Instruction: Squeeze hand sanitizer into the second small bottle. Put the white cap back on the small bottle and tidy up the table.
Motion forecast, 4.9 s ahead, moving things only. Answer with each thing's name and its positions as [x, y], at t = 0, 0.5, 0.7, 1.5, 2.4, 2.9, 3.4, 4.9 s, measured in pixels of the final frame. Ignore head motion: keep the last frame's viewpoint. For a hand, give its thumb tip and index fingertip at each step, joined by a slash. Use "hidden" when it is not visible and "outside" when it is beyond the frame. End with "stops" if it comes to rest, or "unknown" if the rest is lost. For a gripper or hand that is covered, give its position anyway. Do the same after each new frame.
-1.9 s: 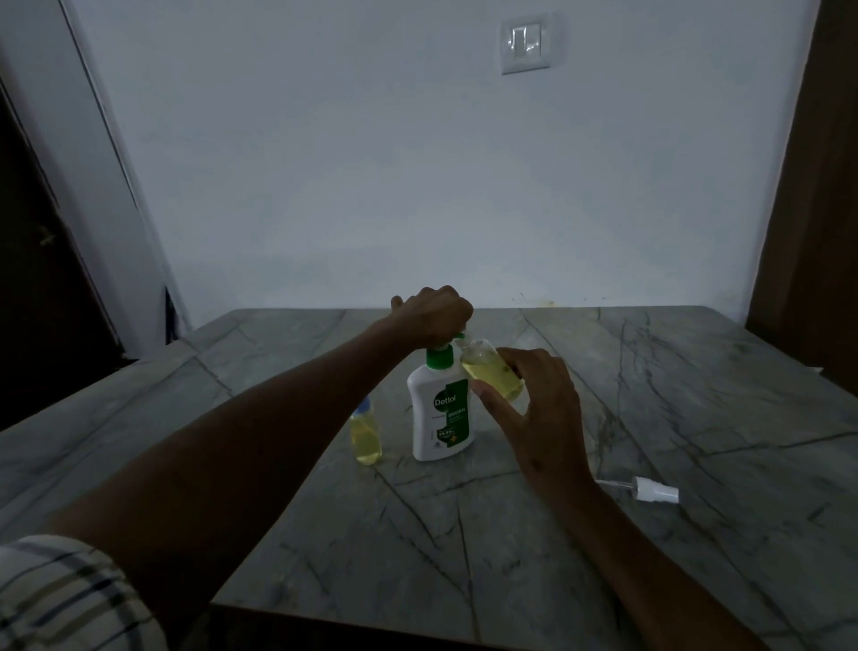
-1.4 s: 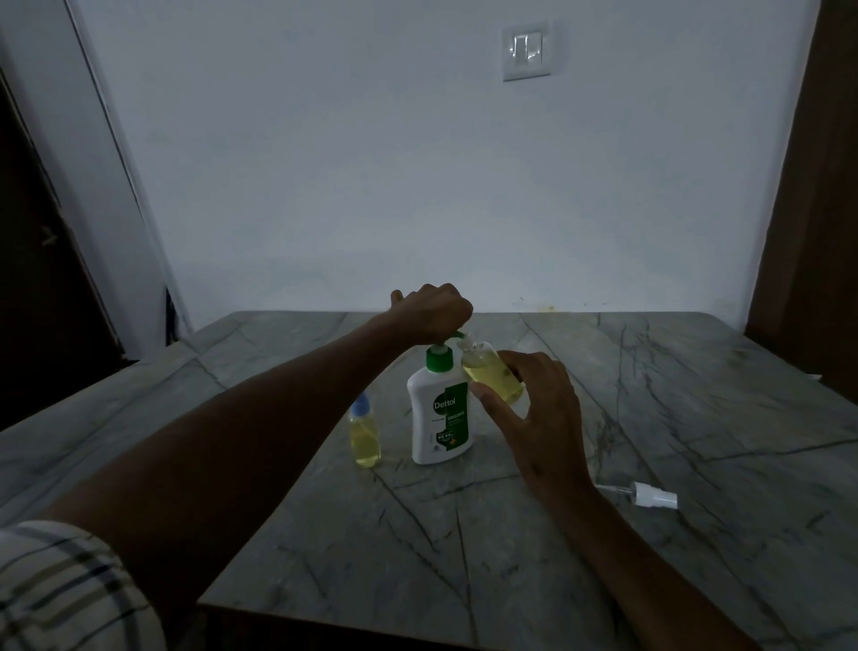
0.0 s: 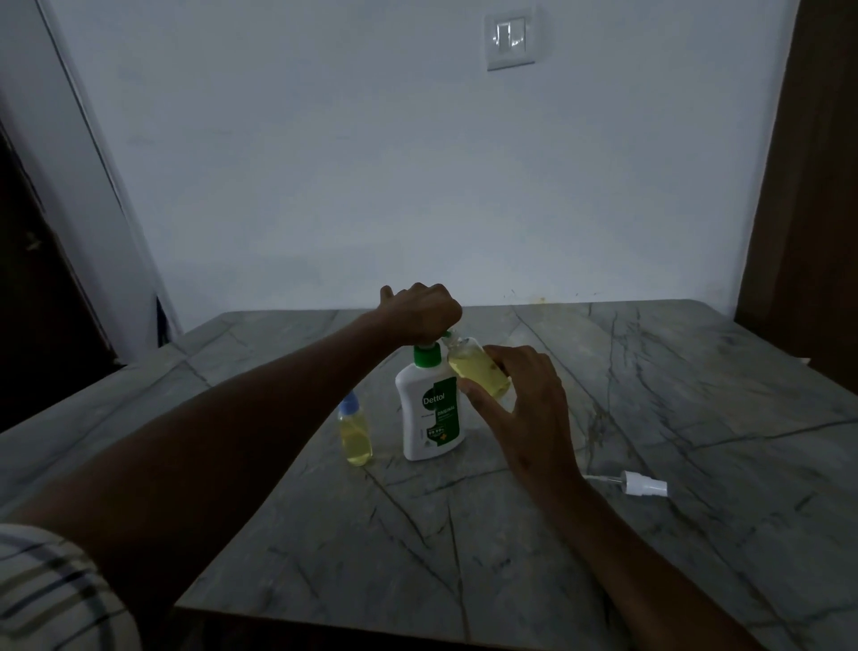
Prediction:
small clear bottle of yellow liquid: [479, 368] [480, 368] [483, 368] [482, 367] [482, 371] [482, 377] [481, 380] [442, 455]
left hand: [434, 317]/[436, 319] [435, 319]/[439, 320] [438, 317]/[435, 322] [442, 310]/[437, 318] [438, 296]/[433, 306] [433, 292]/[431, 307] [434, 283]/[434, 303] [480, 459]/[466, 435]
right hand: [466, 378]/[482, 352] [468, 379]/[484, 353] [471, 378]/[487, 354] [471, 379]/[487, 353] [470, 379]/[485, 359] [467, 386]/[484, 369] [466, 390]/[482, 376] [437, 494]/[450, 460]

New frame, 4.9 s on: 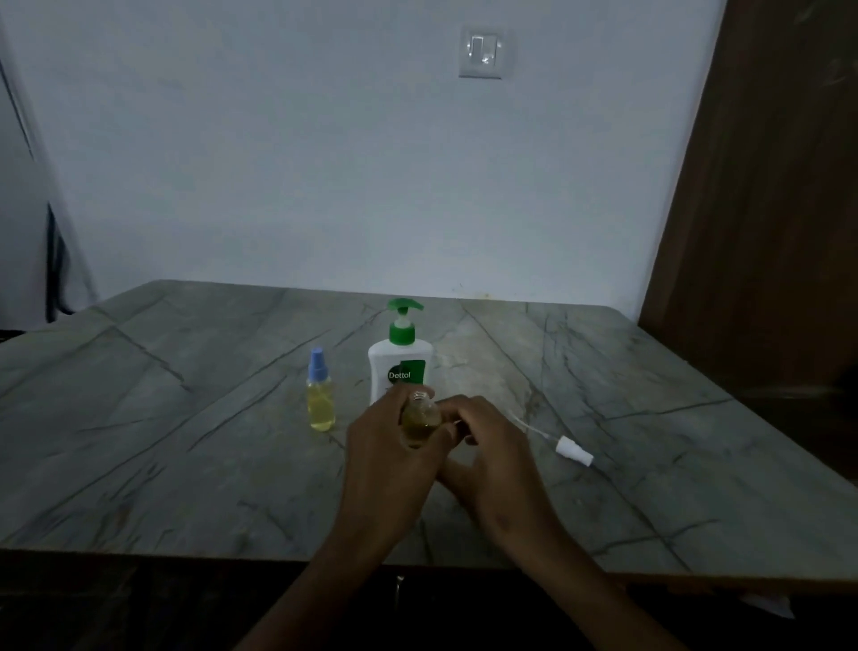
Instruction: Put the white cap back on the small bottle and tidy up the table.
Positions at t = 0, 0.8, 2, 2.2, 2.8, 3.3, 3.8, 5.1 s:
small clear bottle of yellow liquid: [420, 417] [387, 441] [393, 442] stops
white spray cap with tube: [572, 451] [569, 446] [413, 366] [385, 385] [388, 404] [388, 399] [389, 403] [386, 413]
left hand: [452, 421]/[442, 401] [417, 454]/[392, 424] [422, 460]/[397, 442] [419, 458]/[396, 450] [419, 458]/[396, 448] [422, 462]/[401, 438] [419, 460]/[403, 434] [416, 459]/[399, 440]
right hand: [415, 450]/[425, 423] [555, 451]/[562, 446] [410, 393]/[394, 369] [389, 401]/[366, 387] [373, 412]/[376, 398] [359, 413]/[375, 391] [349, 405]/[380, 377] [396, 415]/[381, 418]

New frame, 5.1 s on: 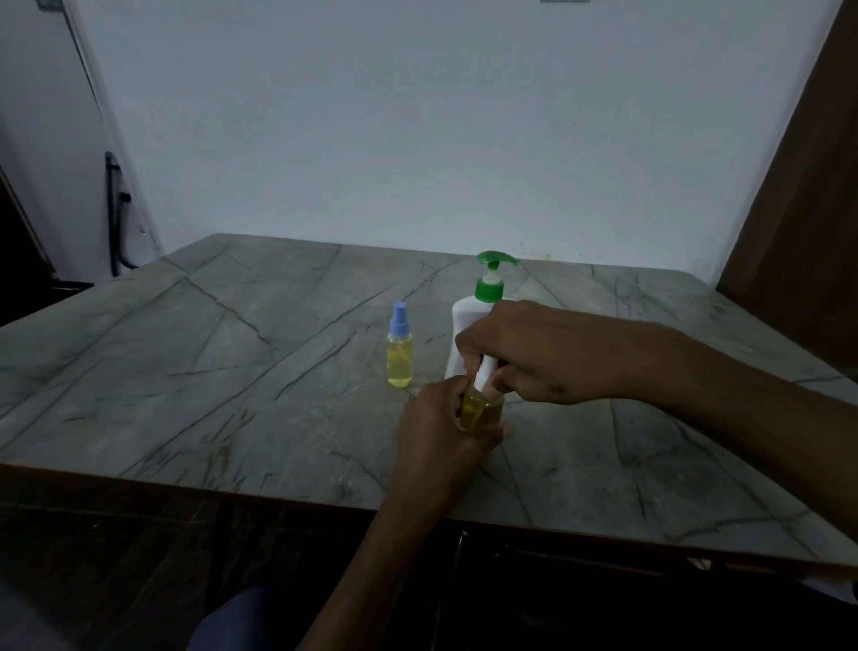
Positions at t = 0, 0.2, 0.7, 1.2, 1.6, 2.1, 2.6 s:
small clear bottle of yellow liquid: [480, 408] [481, 406] [337, 361] [364, 355] [369, 355] [379, 351] [399, 351]
white spray cap with tube: [485, 372] [487, 367] [330, 324] [364, 315] [370, 314] [378, 312] [399, 312]
white and green Dettol pump bottle: [471, 323] [471, 323] [471, 323] [471, 323] [471, 323] [482, 342] [498, 343]
left hand: [505, 420]/[484, 400] [506, 419]/[485, 399] [370, 376]/[356, 353] [381, 370]/[363, 330] [383, 368]/[371, 329] [397, 375]/[389, 340] [418, 372]/[410, 343]
right hand: [491, 374]/[484, 376] [480, 384]/[479, 374] [549, 403]/[552, 393] [518, 389]/[531, 354] [488, 380]/[510, 342] [488, 373]/[499, 345] [501, 373]/[508, 342]

